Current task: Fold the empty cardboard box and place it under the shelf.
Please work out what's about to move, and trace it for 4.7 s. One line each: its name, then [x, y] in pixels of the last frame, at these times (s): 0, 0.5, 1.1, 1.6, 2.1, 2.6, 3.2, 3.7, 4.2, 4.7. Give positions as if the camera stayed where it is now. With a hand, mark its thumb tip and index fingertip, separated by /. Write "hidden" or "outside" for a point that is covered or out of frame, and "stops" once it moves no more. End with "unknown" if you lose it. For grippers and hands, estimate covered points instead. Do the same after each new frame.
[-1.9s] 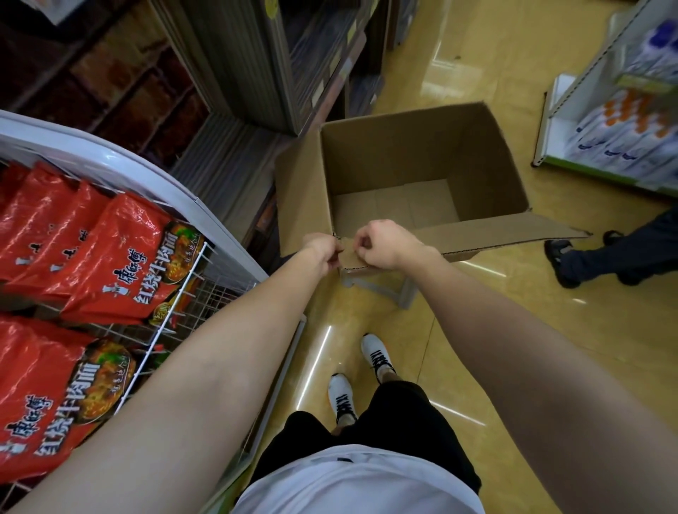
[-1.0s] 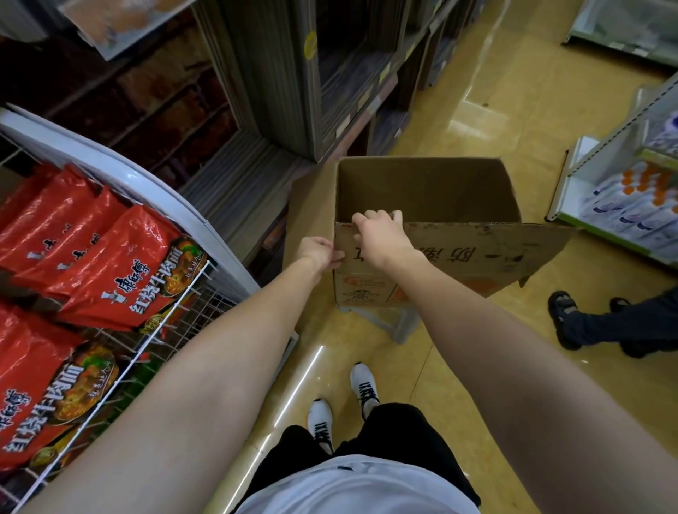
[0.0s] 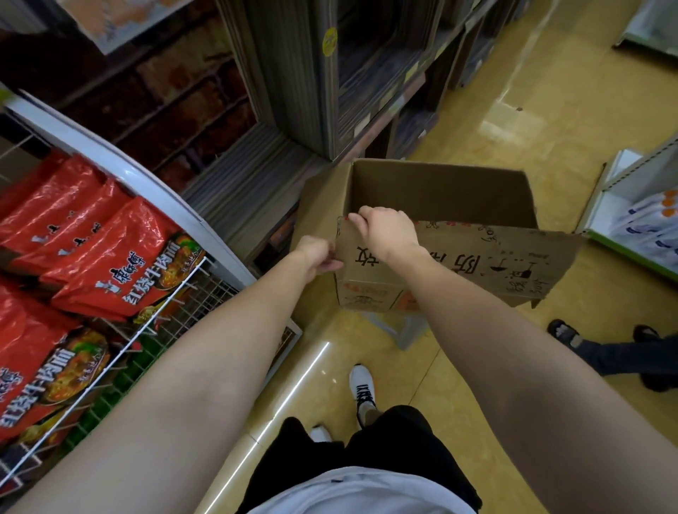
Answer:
brown cardboard box: [432, 233] [428, 254] [430, 238] [429, 238] [426, 232] stops
left hand: [333, 250]/[338, 250] [338, 296]/[339, 293] [370, 277]/[376, 270] [390, 288]/[398, 279] [398, 281]/[407, 281] [405, 277]/[411, 277] [420, 256]/[423, 259] [421, 249]/[429, 249] [419, 282]/[417, 278] [515, 320]/[504, 314]
right hand: [353, 213]/[362, 226] [358, 300]/[359, 306] [412, 293]/[409, 280] [430, 289]/[424, 284] [422, 283]/[423, 282] [426, 276]/[426, 278] [449, 268]/[446, 264] [441, 250]/[435, 245] [433, 273]/[425, 270] [535, 289]/[526, 290]

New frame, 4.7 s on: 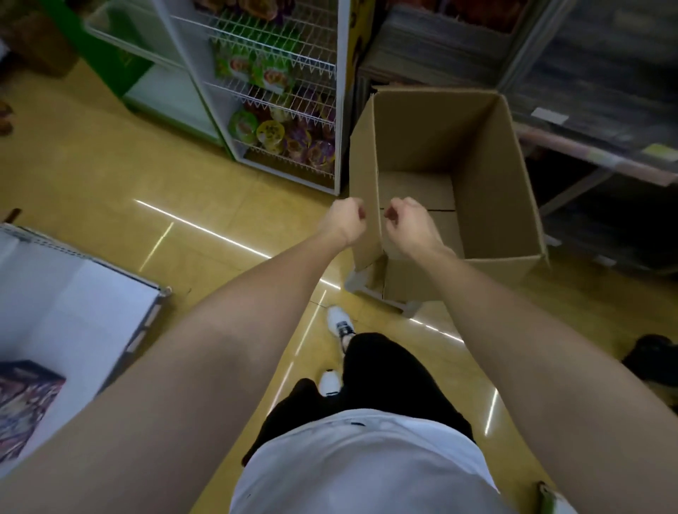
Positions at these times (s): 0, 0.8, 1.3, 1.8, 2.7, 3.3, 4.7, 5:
brown cardboard box: [445, 191] [445, 191] [447, 188] [458, 200] [467, 201] [489, 195] [459, 175] [471, 171]
left hand: [358, 216]/[363, 214] [427, 283]/[420, 274] [489, 267]/[484, 252] [522, 275]/[496, 253] [505, 269]/[490, 257] [552, 214]/[535, 241] [476, 178]/[475, 174] [489, 138]/[488, 130]
right hand: [390, 218]/[387, 214] [514, 277]/[508, 275] [534, 264]/[539, 257] [534, 259]/[531, 261] [531, 269]/[523, 255] [534, 254]/[519, 248] [510, 178]/[507, 174] [521, 129]/[521, 123]

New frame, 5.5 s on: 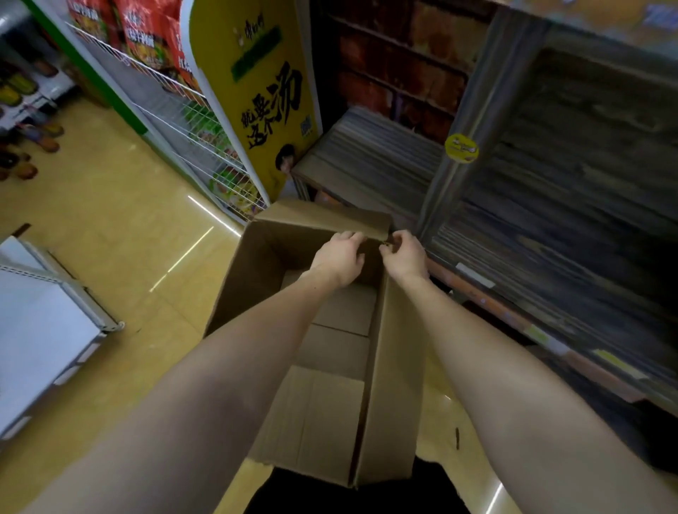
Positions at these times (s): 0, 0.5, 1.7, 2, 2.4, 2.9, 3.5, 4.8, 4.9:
brown cardboard box: [328, 334] [329, 330] [293, 346] [285, 345] [281, 345] [278, 357] [262, 364] [242, 343] [242, 345]
left hand: [361, 253]/[363, 234] [353, 247]/[360, 232] [309, 265]/[310, 265] [295, 297]/[294, 294] [277, 297]/[278, 302] [278, 309]/[279, 312] [205, 331]/[210, 334] [145, 396]/[162, 358] [150, 386]/[161, 358]
right hand: [384, 243]/[393, 233] [380, 231]/[390, 232] [351, 246]/[356, 245] [339, 259]/[348, 255] [320, 310]/[330, 285] [314, 310]/[324, 300] [248, 348]/[266, 321] [138, 368]/[150, 347] [136, 373]/[148, 351]

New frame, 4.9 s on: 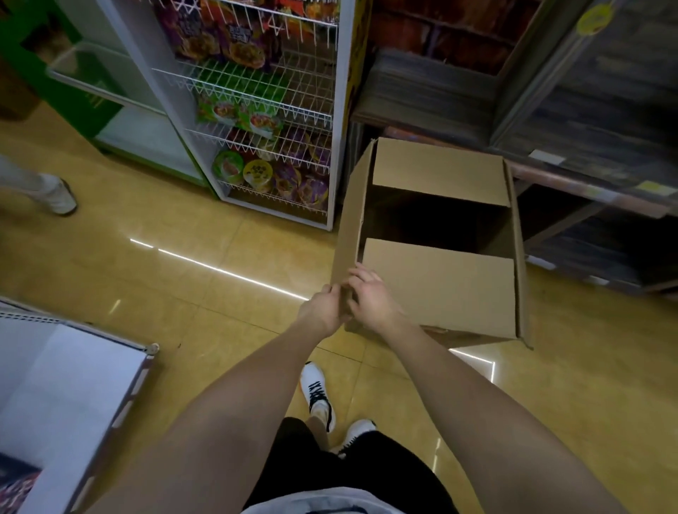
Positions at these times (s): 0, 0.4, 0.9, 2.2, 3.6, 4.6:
brown cardboard box: [432, 242] [428, 244] [436, 249] [424, 247] [448, 253] [456, 242]
left hand: [351, 313]/[340, 291] [323, 301]/[307, 269] [321, 292]/[300, 270] [314, 293]/[317, 278] [445, 270]/[445, 273] [529, 280]/[529, 278]
right hand: [350, 295]/[344, 278] [361, 306]/[355, 287] [355, 313]/[354, 287] [348, 296]/[351, 278] [505, 286]/[500, 280] [518, 294]/[519, 292]

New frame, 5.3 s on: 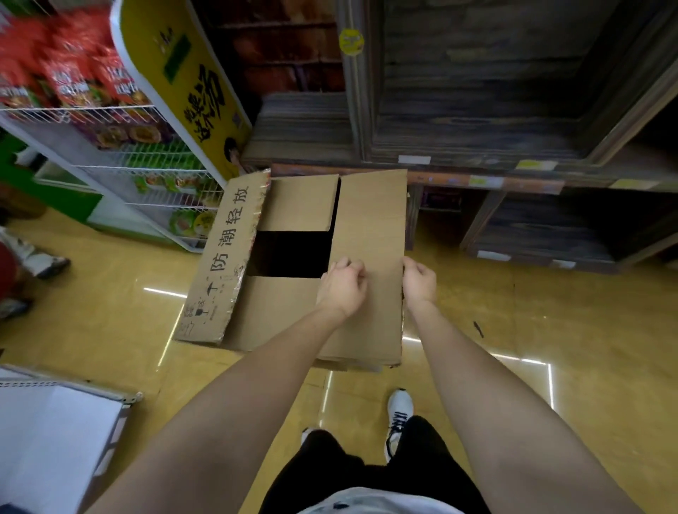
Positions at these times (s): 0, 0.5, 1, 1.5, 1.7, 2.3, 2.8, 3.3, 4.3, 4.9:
brown cardboard box: [307, 270] [247, 286] [217, 289] [247, 272] [250, 270] [256, 268] [258, 269] [264, 270] [373, 226] [449, 203]
left hand: [363, 279]/[362, 276] [289, 263]/[288, 268] [236, 286]/[233, 272] [213, 266]/[214, 263] [229, 262]/[230, 263] [241, 261]/[250, 245] [244, 265]/[221, 225] [250, 261]/[229, 223] [358, 204]/[324, 162] [442, 118]/[396, 107]
right hand: [403, 259]/[394, 270] [321, 229]/[320, 257] [234, 223]/[240, 240] [244, 249]/[250, 258] [249, 257]/[251, 261] [267, 268]/[272, 261] [265, 264]/[325, 252] [269, 262]/[329, 249] [383, 205]/[466, 204] [486, 133]/[559, 146]

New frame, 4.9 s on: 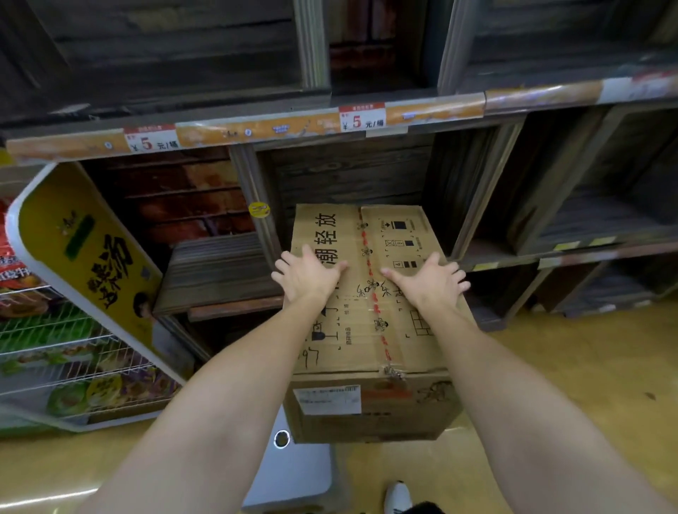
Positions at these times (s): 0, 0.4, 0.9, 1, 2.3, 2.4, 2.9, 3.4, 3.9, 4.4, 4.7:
brown cardboard box: [373, 323] [391, 302] [403, 285] [401, 278] [396, 232] [395, 229] [393, 223] [395, 218] [400, 221] [400, 224] [405, 218]
left hand: [348, 261]/[309, 255] [361, 228]/[324, 234] [366, 197]/[325, 201] [363, 190]/[326, 195] [380, 198]/[360, 183] [378, 196]/[360, 180] [375, 184]/[359, 171] [373, 181]/[364, 167] [387, 208]/[378, 194] [377, 225]/[385, 202] [383, 218]/[393, 198]
right hand: [383, 267]/[433, 265] [397, 229]/[444, 220] [406, 200]/[454, 188] [406, 194]/[453, 183] [391, 199]/[409, 181] [390, 196]/[408, 178] [385, 188]/[403, 169] [394, 178]/[402, 169] [400, 202]/[409, 189] [405, 222]/[408, 195] [409, 215]/[408, 194]

